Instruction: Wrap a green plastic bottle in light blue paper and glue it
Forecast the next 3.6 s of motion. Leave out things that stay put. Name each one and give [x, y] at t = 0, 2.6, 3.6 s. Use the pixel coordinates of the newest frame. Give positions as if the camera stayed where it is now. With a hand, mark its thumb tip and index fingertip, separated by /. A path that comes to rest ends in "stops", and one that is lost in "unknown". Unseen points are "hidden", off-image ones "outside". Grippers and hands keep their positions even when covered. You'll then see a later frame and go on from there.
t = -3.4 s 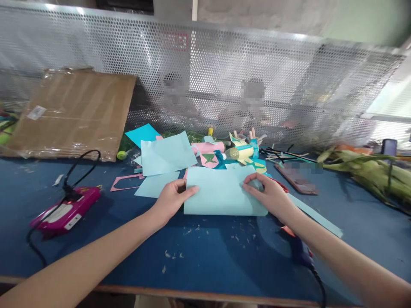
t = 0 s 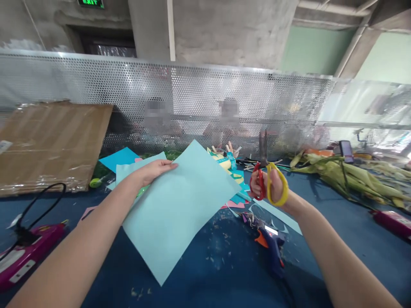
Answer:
large light blue paper sheet: [180, 205] [172, 206] [157, 217]
red and yellow scissors: [266, 171] outside [236, 283]
left hand: [182, 166]/[181, 169] [174, 224]/[171, 204] [166, 227]/[166, 205]
right hand: [268, 169]/[252, 185] outside outside/[217, 304]

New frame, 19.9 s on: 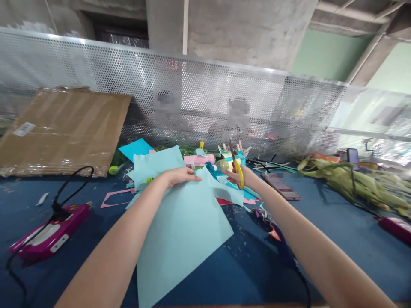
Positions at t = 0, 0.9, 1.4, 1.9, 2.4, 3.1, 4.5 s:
large light blue paper sheet: [180, 231] [195, 243] [193, 232] [195, 233] [194, 233] [203, 230] [207, 253]
green plastic bottle: [154, 180] [154, 180] [154, 180] [154, 180] [154, 180] [154, 180] [178, 228]
red and yellow scissors: hidden [221, 172] [244, 166] [252, 183] [255, 183] [260, 190] [260, 190]
left hand: [205, 183]/[198, 182] [215, 193]/[211, 191] [210, 177]/[204, 179] [210, 175]/[204, 177] [209, 177]/[204, 179] [206, 168]/[204, 172] [187, 218]/[179, 199]

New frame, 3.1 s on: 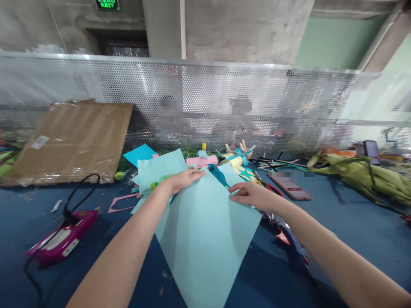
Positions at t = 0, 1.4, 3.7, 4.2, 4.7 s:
large light blue paper sheet: [207, 233] [212, 257] [183, 222] [187, 225] [191, 231]
green plastic bottle: [170, 178] [180, 232] hidden [156, 261] [156, 254]
left hand: [208, 170]/[206, 174] [189, 222]/[182, 202] unknown
right hand: [231, 195]/[229, 194] [239, 267]/[226, 243] [180, 199]/[176, 194] [185, 198]/[189, 202] [185, 201]/[190, 194]

